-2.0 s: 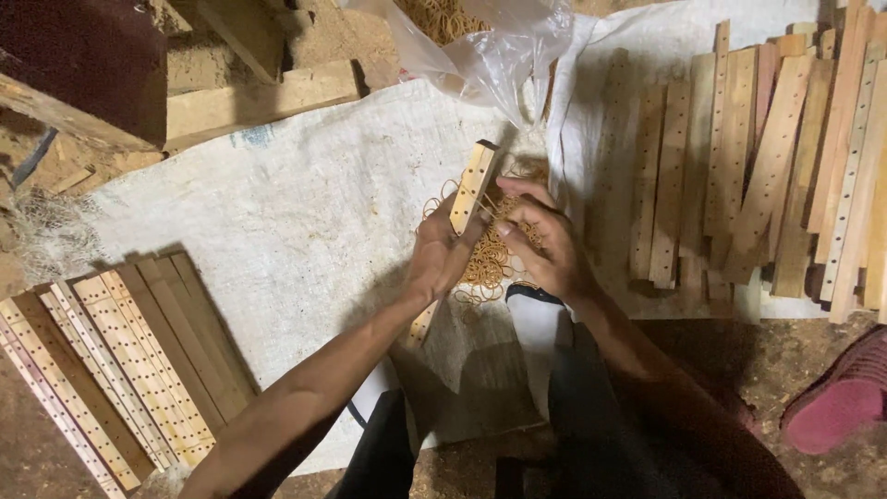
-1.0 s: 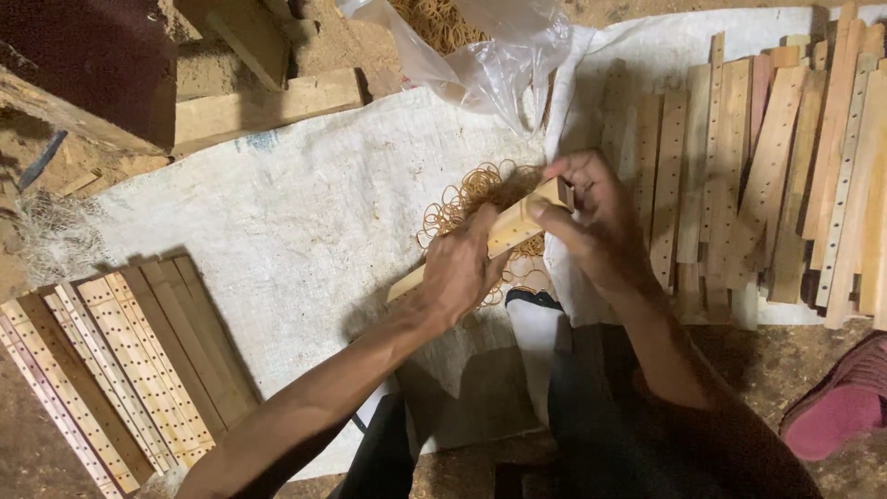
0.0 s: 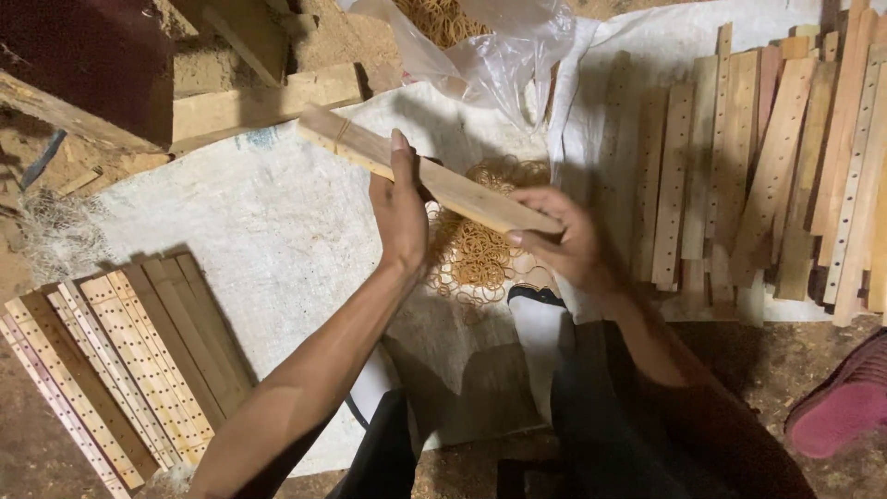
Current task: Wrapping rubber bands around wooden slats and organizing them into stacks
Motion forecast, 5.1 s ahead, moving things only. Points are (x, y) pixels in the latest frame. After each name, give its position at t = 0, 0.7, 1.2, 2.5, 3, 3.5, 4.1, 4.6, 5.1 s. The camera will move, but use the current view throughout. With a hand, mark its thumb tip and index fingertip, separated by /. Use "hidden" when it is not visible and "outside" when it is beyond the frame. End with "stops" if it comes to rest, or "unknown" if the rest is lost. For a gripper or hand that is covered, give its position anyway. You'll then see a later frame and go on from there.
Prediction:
yellowish bundle of drilled wooden slats: (431, 177) (471, 194) (495, 239) (478, 271) (446, 269) (451, 273) (458, 272) (449, 254) (472, 239)
tan rubber band: hidden hidden hidden hidden hidden hidden (506, 220) (475, 219) (516, 196)
left hand: (399, 150)/(401, 152) (508, 228)/(512, 189) (515, 247)/(508, 224) (507, 224)/(510, 218) (493, 225)/(487, 204) (493, 256)/(489, 249) (495, 264)/(490, 247) (485, 197)/(477, 174) (501, 207)/(492, 177)
right hand: (505, 241)/(511, 199) (547, 230)/(560, 194) (536, 226)/(554, 175) (521, 218)/(530, 176) (527, 217)/(526, 205) (519, 231)/(521, 228) (523, 233)/(521, 239) (500, 260)/(517, 271) (568, 203)/(563, 143)

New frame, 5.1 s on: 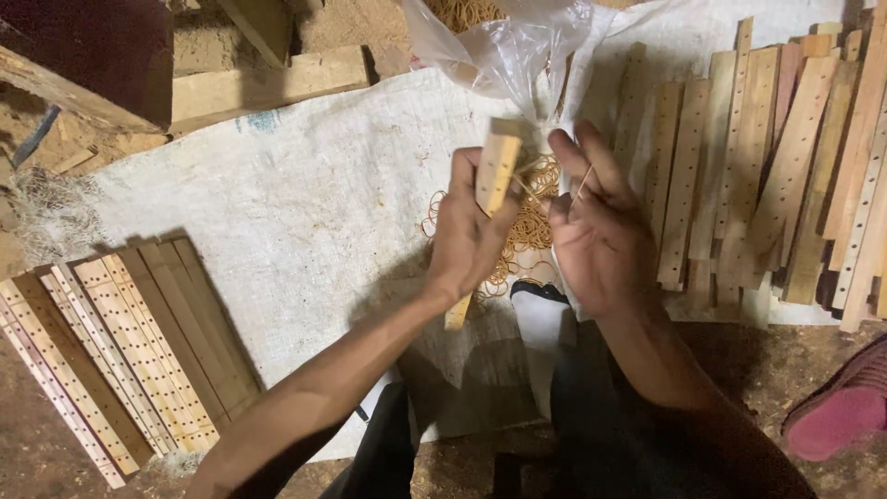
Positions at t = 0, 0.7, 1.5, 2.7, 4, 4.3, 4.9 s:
yellowish bundle of drilled wooden slats: (480, 226) (508, 234) (422, 268) (131, 404) (96, 413) (96, 388) (96, 388)
tan rubber band: (528, 183) (523, 207) hidden hidden hidden hidden hidden
left hand: (511, 194)/(502, 162) (524, 233)/(516, 192) (374, 208)/(345, 181) outside (86, 456)/(25, 468) (200, 348)/(169, 333) (612, 264)/(593, 257)
right hand: (583, 191)/(580, 128) (531, 228)/(527, 197) (406, 338)/(399, 278) (8, 491)/(35, 431) (143, 462)/(131, 438) (274, 381)/(266, 355) (629, 244)/(619, 228)

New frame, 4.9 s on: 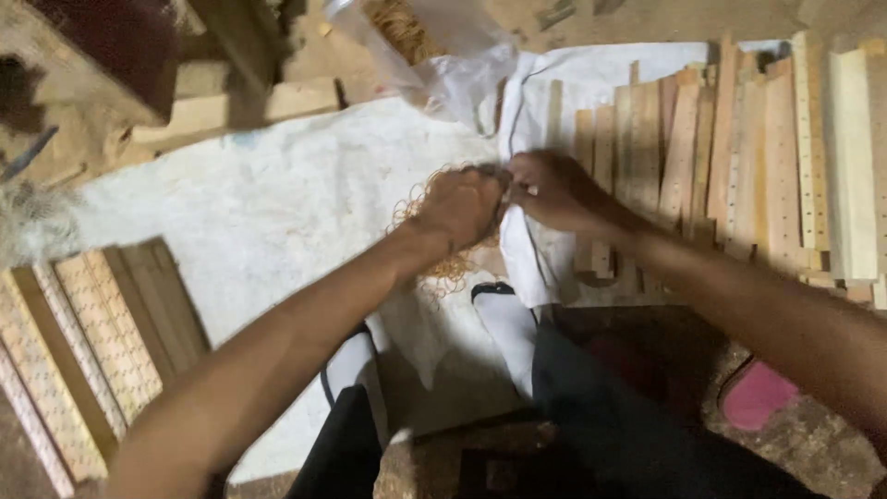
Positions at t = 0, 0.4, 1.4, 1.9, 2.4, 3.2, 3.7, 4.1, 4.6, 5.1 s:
pale bundle of drilled wooden slats: (603, 183) (603, 183) (579, 195) (547, 186) (537, 194) (551, 161) (552, 151) (506, 154) (470, 222) (462, 278)
left hand: (502, 208)/(491, 208) (588, 246)/(572, 234) (548, 264)/(540, 269) (588, 214)/(560, 203) (577, 214)/(550, 196) (575, 192)/(562, 177) (575, 189)/(560, 172) (582, 167)/(563, 157) (560, 232)/(562, 196) (482, 268)/(474, 260)
right hand: (516, 195)/(511, 186) (590, 225)/(594, 214) (572, 245)/(594, 243) (554, 240)/(567, 236) (551, 249)/(578, 218) (567, 241)/(579, 206) (562, 246)/(582, 200) (585, 228)/(598, 212) (578, 223)/(586, 205) (493, 235)/(500, 214)

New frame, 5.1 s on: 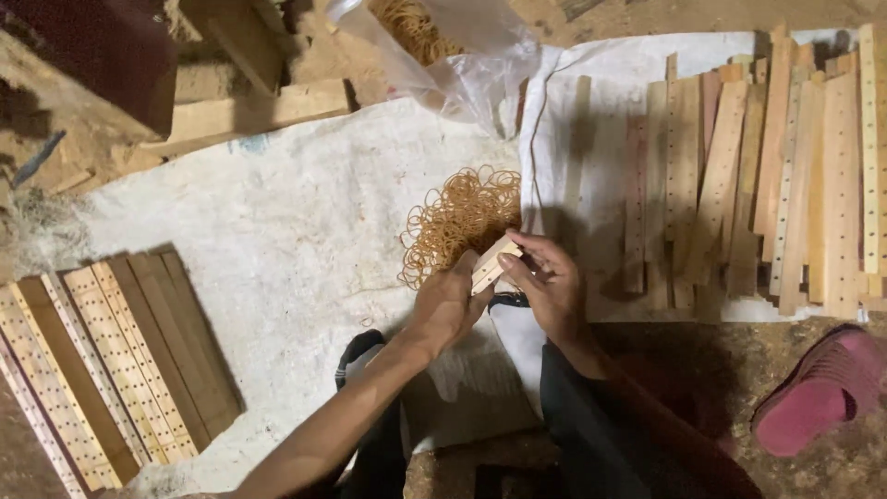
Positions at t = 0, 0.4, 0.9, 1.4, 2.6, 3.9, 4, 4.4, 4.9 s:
pale bundle of drilled wooden slats: (467, 292) (412, 292) (397, 300) (403, 314) (421, 265) (441, 272) (444, 270) (396, 275) (411, 243)
left hand: (488, 292)/(480, 282) (450, 282)/(437, 280) (435, 277)/(429, 271) (452, 291)/(445, 279) (441, 246)/(434, 223) (461, 267)/(440, 235) (462, 268)/(441, 235) (391, 226)/(388, 221) (314, 242)/(358, 232)
right hand: (501, 261)/(509, 236) (485, 241)/(486, 225) (482, 257)/(482, 254) (465, 256)/(468, 253) (486, 223)/(480, 175) (464, 239)/(458, 233) (461, 242)/(457, 246) (429, 323)/(426, 259) (480, 249)/(496, 214)

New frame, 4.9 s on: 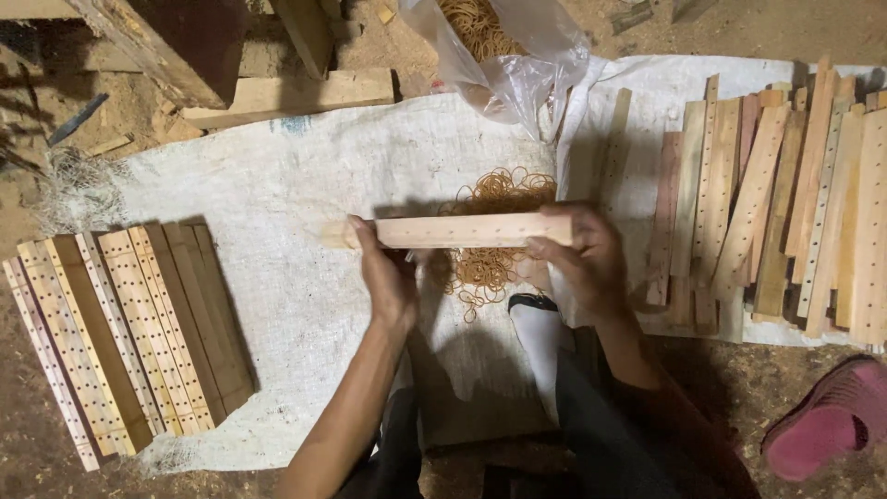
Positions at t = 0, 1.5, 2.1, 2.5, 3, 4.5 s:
pale bundle of drilled wooden slats: (459, 231) (446, 275) (463, 288) (458, 298) (467, 287) (470, 283)
left hand: (363, 221)/(401, 217) (488, 254)/(474, 258) (499, 279)/(490, 269) (496, 291)/(490, 273) (499, 274)/(489, 260) (500, 266)/(512, 223)
right hand: (531, 242)/(546, 210) (514, 253)/(514, 250) (539, 222)/(534, 223) (549, 231)/(545, 233) (541, 240)/(545, 256) (537, 240)/(534, 211)

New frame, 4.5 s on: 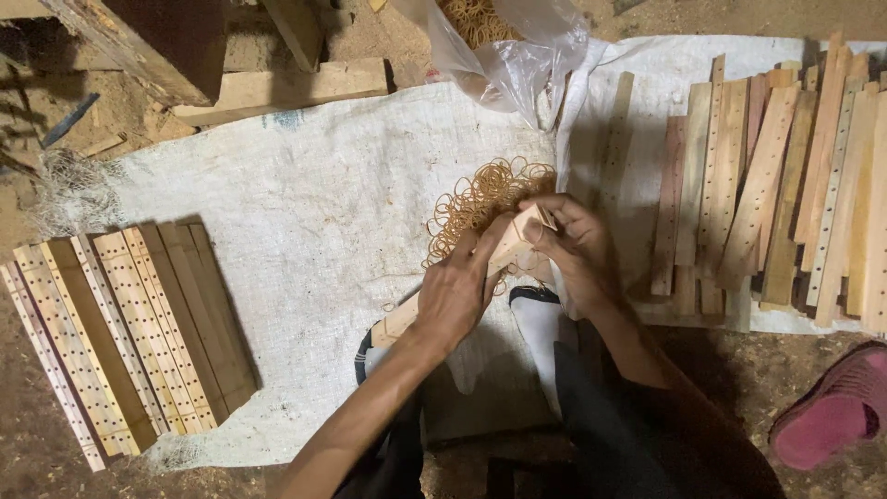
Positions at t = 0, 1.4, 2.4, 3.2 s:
pale bundle of drilled wooden slats: (462, 277) (422, 269) (83, 481) (69, 492)
left hand: (492, 259)/(503, 215) (423, 291)/(417, 280) outside outside
right hand: (528, 232)/(524, 202) (452, 206)/(453, 204) (43, 440)/(54, 373) (90, 492)/(82, 433)

